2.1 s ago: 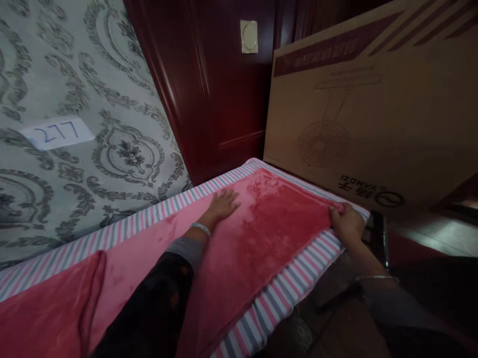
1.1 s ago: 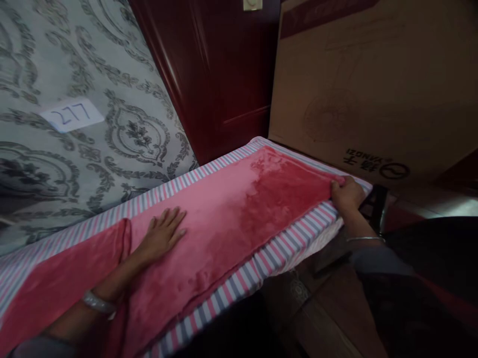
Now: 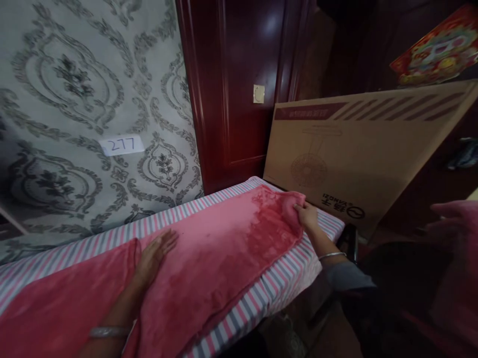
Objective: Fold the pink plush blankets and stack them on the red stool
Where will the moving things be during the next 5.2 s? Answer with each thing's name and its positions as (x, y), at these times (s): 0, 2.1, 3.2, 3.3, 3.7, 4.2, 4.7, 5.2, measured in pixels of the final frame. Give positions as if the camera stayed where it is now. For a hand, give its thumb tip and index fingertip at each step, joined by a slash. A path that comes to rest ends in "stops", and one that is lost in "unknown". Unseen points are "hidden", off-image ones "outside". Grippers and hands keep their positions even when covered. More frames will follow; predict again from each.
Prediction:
pink plush blanket: (164, 268) (164, 299) (151, 313) (153, 311) (155, 306) (154, 303) (166, 300) (162, 299)
right hand: (291, 201)/(291, 204) (213, 327)/(193, 311) (206, 311)/(200, 305) (204, 318)/(198, 313) (202, 332)/(194, 330) (199, 336)/(189, 325) (206, 323)/(191, 322) (196, 346)/(184, 337)

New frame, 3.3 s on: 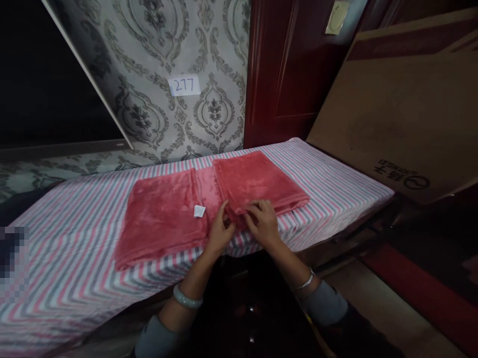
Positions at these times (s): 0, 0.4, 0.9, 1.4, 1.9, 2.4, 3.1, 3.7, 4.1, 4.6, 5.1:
pink plush blanket: (212, 204) (213, 202) (212, 201) (216, 205) (214, 203) (202, 205) (202, 201) (203, 199) (202, 205) (210, 203) (213, 206)
left hand: (236, 222)/(230, 201) (230, 217)/(221, 202) (228, 199)/(224, 186) (224, 167)/(220, 163) (222, 172)/(217, 165) (235, 195)/(232, 181) (248, 195)/(243, 181) (247, 196)/(244, 183) (248, 199)/(244, 185) (236, 175)/(231, 166) (226, 174)/(217, 168)
right hand: (246, 215)/(241, 213) (243, 222)/(237, 221) (240, 226)/(234, 218) (245, 221)/(236, 217) (240, 228)/(232, 221) (237, 218)/(236, 205) (295, 204)/(298, 185) (296, 199)/(293, 186) (301, 202)/(296, 191) (275, 197)/(270, 183) (228, 223)/(223, 207)

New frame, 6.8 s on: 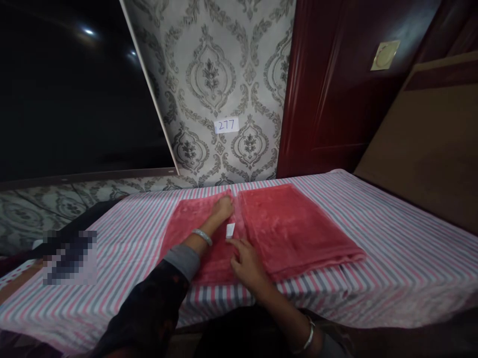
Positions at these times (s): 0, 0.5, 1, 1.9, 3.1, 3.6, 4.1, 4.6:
pink plush blanket: (250, 231) (251, 231) (252, 233) (250, 231) (243, 232) stops
left hand: (231, 208)/(231, 205) (230, 204)/(230, 199) (237, 205)/(233, 198) (237, 251)/(251, 237) (231, 258)/(238, 242) stops
right hand: (234, 260)/(223, 242) (235, 257)/(228, 246) (221, 282)/(219, 252) (234, 289)/(231, 265) (266, 246)/(261, 230) (330, 223)/(328, 221) (311, 209)/(315, 211) (306, 201)/(311, 206)

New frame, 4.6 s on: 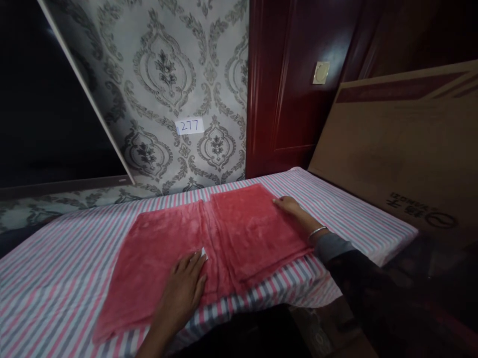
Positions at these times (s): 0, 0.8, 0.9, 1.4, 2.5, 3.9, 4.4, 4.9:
pink plush blanket: (213, 244) (210, 245) (210, 245) (208, 243) (166, 274) (180, 243) (228, 250) (226, 247)
left hand: (202, 275)/(207, 256) (204, 274)/(207, 256) (205, 274)/(207, 256) (204, 274)/(208, 256) (112, 268)/(140, 257) (134, 226)/(137, 218) (150, 302)/(152, 296) (174, 265)/(175, 254)
right hand: (273, 201)/(278, 204) (288, 224)/(295, 223) (293, 229)/(299, 227) (291, 221)/(294, 220) (128, 275)/(122, 260) (235, 223)/(228, 213) (259, 211)/(258, 206) (258, 220)/(258, 207)

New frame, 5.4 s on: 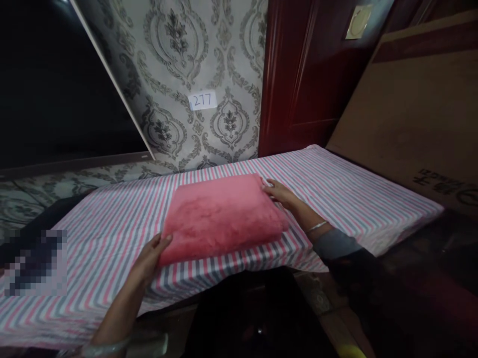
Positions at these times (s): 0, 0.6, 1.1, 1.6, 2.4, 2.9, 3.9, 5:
pink plush blanket: (223, 217) (222, 216) (218, 214) (219, 216) (217, 214) (219, 214) (223, 208) (225, 207)
left hand: (177, 235)/(173, 231) (170, 235)/(169, 240) (177, 207)/(174, 191) (177, 214)/(168, 204) (229, 200)/(229, 186) unknown
right hand: (260, 184)/(263, 178) (278, 207)/(272, 205) (260, 198)/(261, 177) (262, 205)/(262, 191) unknown

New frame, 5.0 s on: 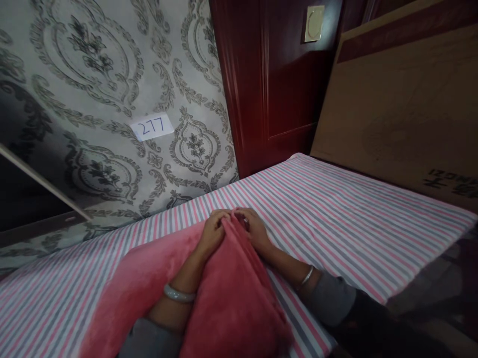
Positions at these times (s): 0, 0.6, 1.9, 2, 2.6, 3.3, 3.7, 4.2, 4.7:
pink plush blanket: (200, 288) (199, 290) (196, 299) (197, 301) (193, 313) (185, 318) (184, 316) (181, 314) (176, 333)
left hand: (231, 222)/(231, 224) (223, 215)/(219, 218) (231, 219)/(229, 225) (230, 220)/(228, 224) (235, 241)/(255, 245) (226, 252)/(233, 249) (227, 251)/(231, 250) (226, 253)/(237, 256) (226, 293)/(253, 299)
right hand: (235, 223)/(231, 215) (231, 228)/(222, 228) (232, 231)/(220, 226) (234, 232)/(220, 228) (239, 258)/(236, 250) (229, 246)/(233, 235) (230, 255)/(234, 255) (236, 267)/(235, 266) (256, 287)/(247, 269)

